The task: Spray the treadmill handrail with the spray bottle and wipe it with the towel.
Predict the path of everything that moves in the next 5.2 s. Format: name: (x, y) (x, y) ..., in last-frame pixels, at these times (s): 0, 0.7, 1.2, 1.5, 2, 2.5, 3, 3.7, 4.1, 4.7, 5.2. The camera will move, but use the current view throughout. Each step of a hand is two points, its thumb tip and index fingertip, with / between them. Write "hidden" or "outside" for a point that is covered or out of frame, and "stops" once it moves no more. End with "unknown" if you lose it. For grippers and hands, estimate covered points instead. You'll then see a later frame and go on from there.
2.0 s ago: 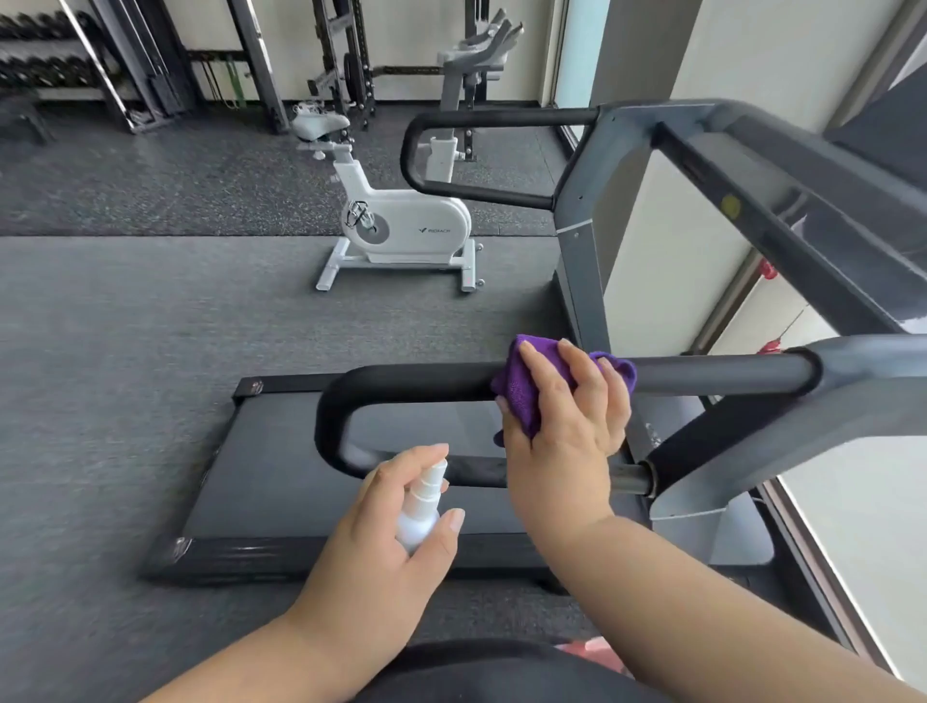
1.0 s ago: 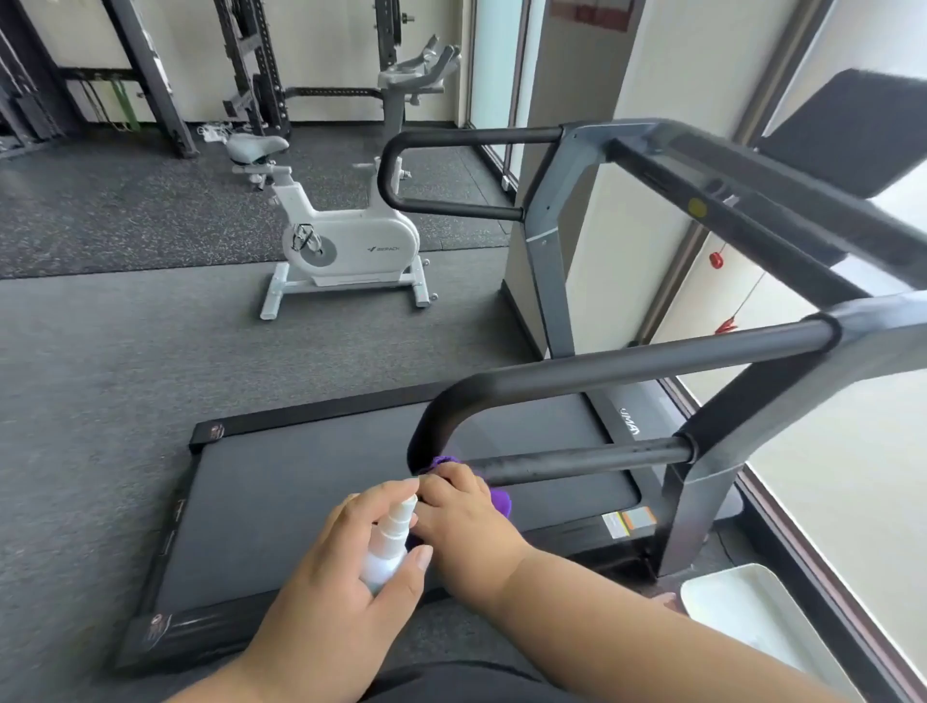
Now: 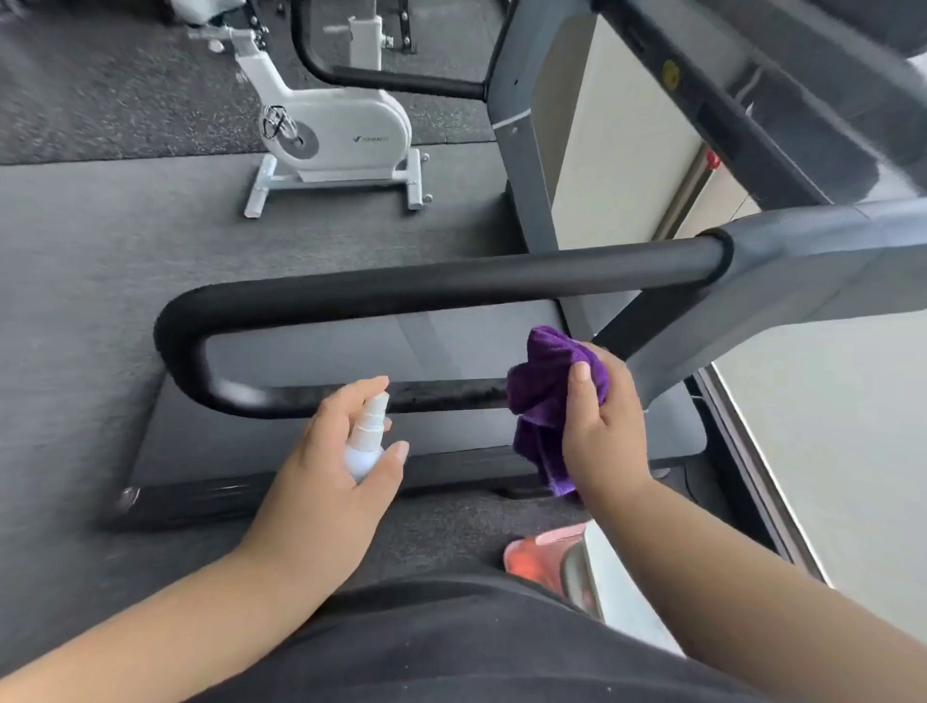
small white spray bottle: (362, 454) (335, 475) (287, 477) (238, 501) (178, 527) (51, 572) (99, 562) (115, 549) (131, 520) (147, 467) (273, 456)
purple towel: (547, 403) (430, 389) (471, 387) (343, 394) (377, 395) (211, 401) (327, 395) (261, 396) (336, 395) (279, 392) (494, 391)
left hand: (400, 450)/(385, 385) (372, 473)/(356, 408) (331, 472)/(312, 409) (288, 491)/(263, 425) (235, 509)/(196, 444) (127, 550)/(80, 480) (167, 545)/(128, 478) (180, 535)/(143, 467) (190, 514)/(158, 446) (203, 471)/(184, 407) (320, 466)/(320, 405)
right hand: (580, 364)/(563, 349) (368, 392)/(380, 365) (448, 423)/(458, 364) (306, 436)/(311, 365) (374, 434)/(356, 388) (177, 390)/(214, 332) (317, 425)/(299, 367) (233, 425)/(245, 351) (322, 424)/(324, 361) (242, 418)/(259, 361) (472, 417)/(473, 367)

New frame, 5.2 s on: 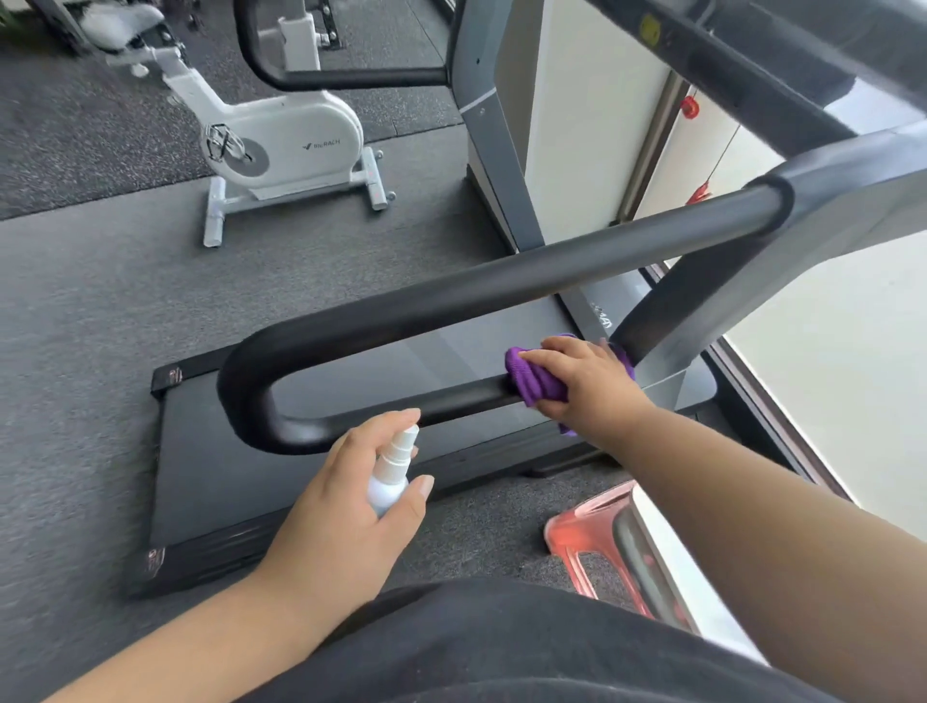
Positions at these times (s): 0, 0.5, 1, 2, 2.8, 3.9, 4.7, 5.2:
small white spray bottle: (385, 488) (526, 454) (470, 482) (337, 472) (335, 473) (429, 417) (580, 359) (505, 432)
purple towel: (547, 377) (513, 385) (517, 380) (439, 398) (497, 406) (507, 497) (619, 467) (586, 348)
left hand: (427, 488)/(425, 427) (549, 455)/(563, 385) (496, 474)/(509, 409) (386, 473)/(383, 413) (361, 461)/(351, 421) (443, 415)/(437, 383) (588, 362)/(583, 338) (530, 431)/(507, 385)
right hand: (531, 407)/(520, 357) (514, 420)/(490, 365) (508, 407)/(493, 359) (430, 455)/(397, 397) (497, 465)/(471, 410) (515, 525)/(484, 472) (617, 493)/(600, 435) (575, 366)/(576, 310)

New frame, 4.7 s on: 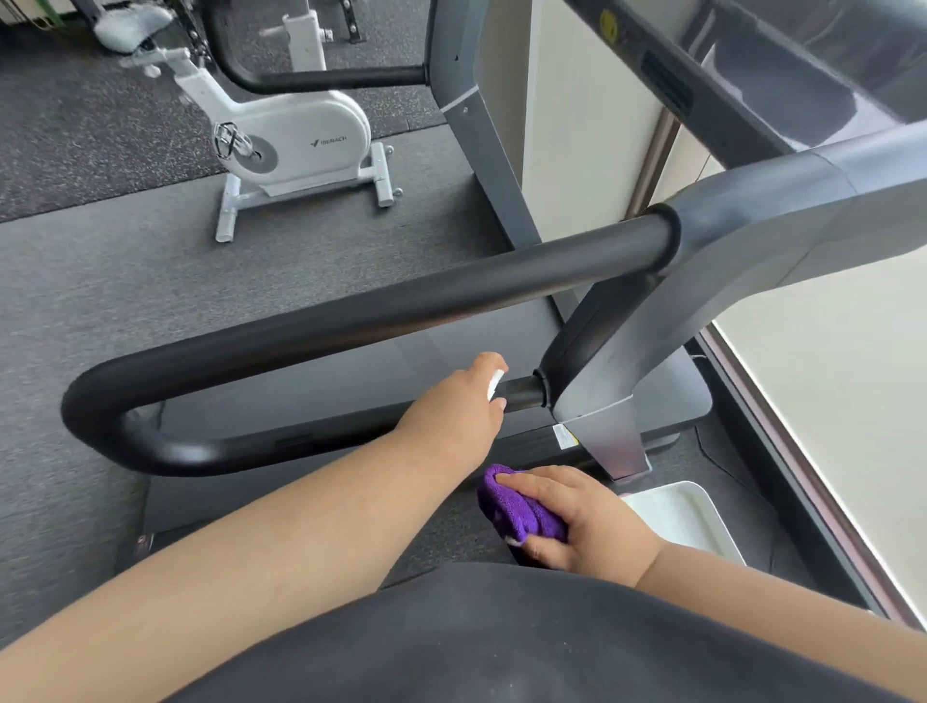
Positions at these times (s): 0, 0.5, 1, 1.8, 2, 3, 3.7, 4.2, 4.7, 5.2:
small white spray bottle: (492, 388) (387, 469) (327, 532) (321, 521) (282, 526) (158, 556) (61, 591) (53, 582) (161, 536) (295, 500)
purple towel: (517, 509) (492, 379) (394, 411) (379, 423) (385, 421) (260, 449) (258, 446) (187, 460) (331, 429) (482, 396)
left hand: (500, 393)/(497, 366) (416, 468)/(396, 418) (356, 528)/(350, 482) (350, 514)/(347, 468) (315, 519)/(304, 473) (191, 549)/(195, 495) (103, 578)/(105, 523) (94, 573)/(102, 516) (195, 532)/(203, 477) (324, 494)/(328, 442)
right hand: (513, 536)/(500, 473) (479, 398)/(485, 338) (358, 443)/(366, 395) (382, 467)/(373, 396) (399, 466)/(377, 393) (269, 459)/(253, 402) (269, 476)/(244, 414) (164, 487)/(193, 420) (350, 458)/(319, 391) (493, 418)/(472, 358)

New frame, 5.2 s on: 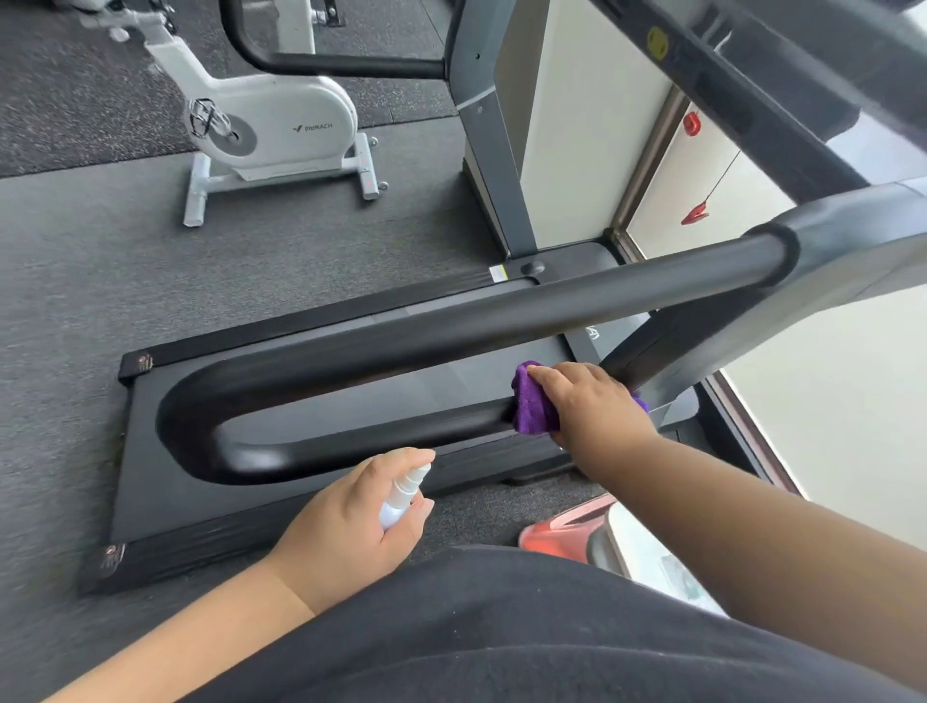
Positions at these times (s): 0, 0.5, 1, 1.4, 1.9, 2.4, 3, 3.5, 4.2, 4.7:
small white spray bottle: (392, 509) (455, 512) (437, 536) (300, 576) (96, 640) (102, 587) (179, 558) (352, 514) (137, 627) outside
purple towel: (542, 400) (486, 419) (521, 405) (404, 433) (242, 477) (314, 455) (305, 462) (509, 413) (383, 489) outside
left hand: (421, 502)/(422, 448) (485, 503)/(478, 448) (465, 524)/(454, 464) (335, 563)/(321, 500) (148, 625)/(148, 557) (147, 586)/(157, 527) (219, 560)/(238, 496) (384, 518)/(394, 462) (190, 618)/(158, 543) outside
right hand: (553, 422)/(532, 362) (507, 440)/(472, 382) (536, 433)/(513, 372) (412, 464)/(383, 401) (247, 465)/(257, 403) (322, 494)/(303, 427) (302, 499)/(269, 427) (517, 453)/(497, 383) (391, 522)/(381, 451) outside

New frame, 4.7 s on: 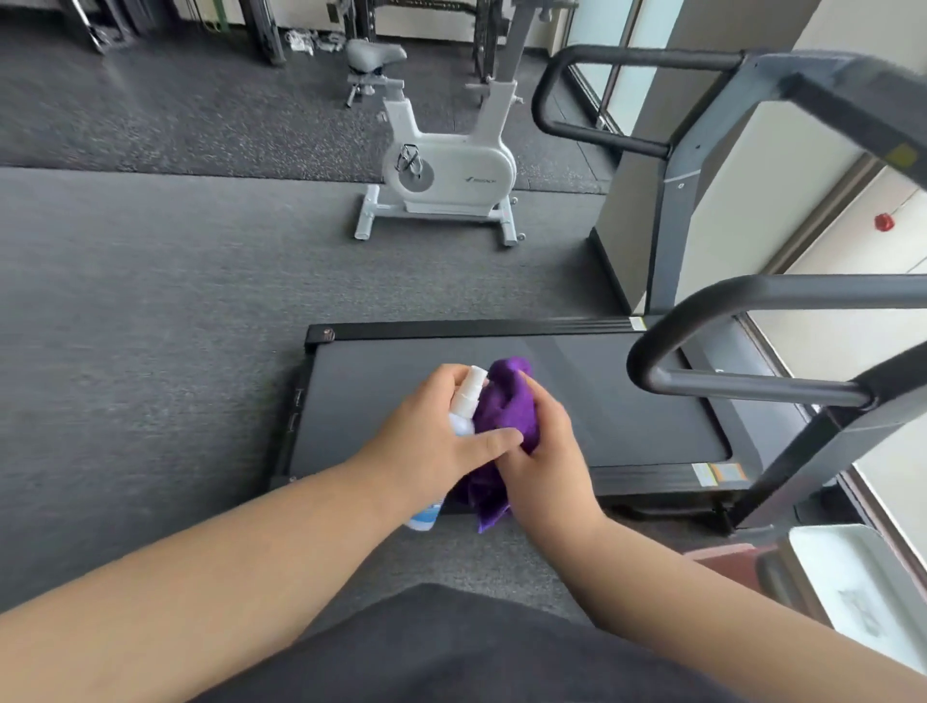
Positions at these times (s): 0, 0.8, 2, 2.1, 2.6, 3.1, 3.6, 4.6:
small white spray bottle: (452, 442) (225, 261) outside outside (137, 53) (263, 36) (344, 26) (550, 32)
purple towel: (501, 435) (304, 302) outside (10, 144) (176, 81) (272, 51) (340, 33) (540, 34)
left hand: (517, 435)/(489, 386) (279, 250)/(284, 228) outside (0, 130)/(8, 103) (164, 56)/(173, 39) (275, 49)/(275, 18) (348, 34)/(361, 15) (547, 39)/(564, 22)
right hand: (496, 433)/(490, 385) (315, 314)/(324, 325) outside/(37, 139) (26, 132)/(46, 136) (188, 80)/(201, 83) (285, 47)/(304, 39) (350, 25)/(358, 24) (547, 23)/(555, 28)

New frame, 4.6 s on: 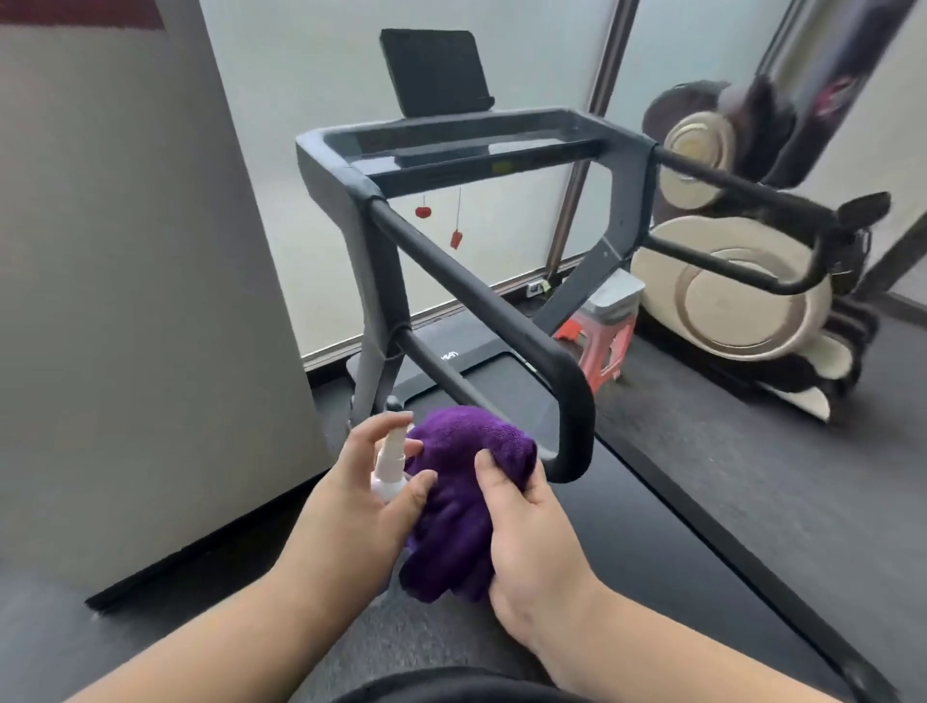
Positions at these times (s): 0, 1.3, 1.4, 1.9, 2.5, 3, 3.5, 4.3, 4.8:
small white spray bottle: (385, 490) (370, 394) (388, 387) (457, 340) (398, 319) (317, 277) (314, 266) (284, 264) (297, 274)
purple towel: (461, 493) (507, 336) (505, 338) (466, 297) (418, 263) (375, 227) (394, 242) (388, 235) (380, 226)
left hand: (430, 484)/(410, 426) (403, 396)/(394, 346) (423, 386)/(410, 336) (488, 334)/(468, 289) (418, 297)/(396, 268) (344, 267)/(331, 234) (347, 259)/(328, 220) (308, 260)/(301, 223) (322, 273)/(312, 234)
right hand: (477, 453)/(465, 434) (494, 357)/(530, 294) (495, 362)/(527, 301) (460, 314)/(475, 270) (416, 272)/(437, 240) (370, 231)/(396, 205) (384, 256)/(410, 219) (379, 249)/(404, 213) (368, 236)/(398, 207)

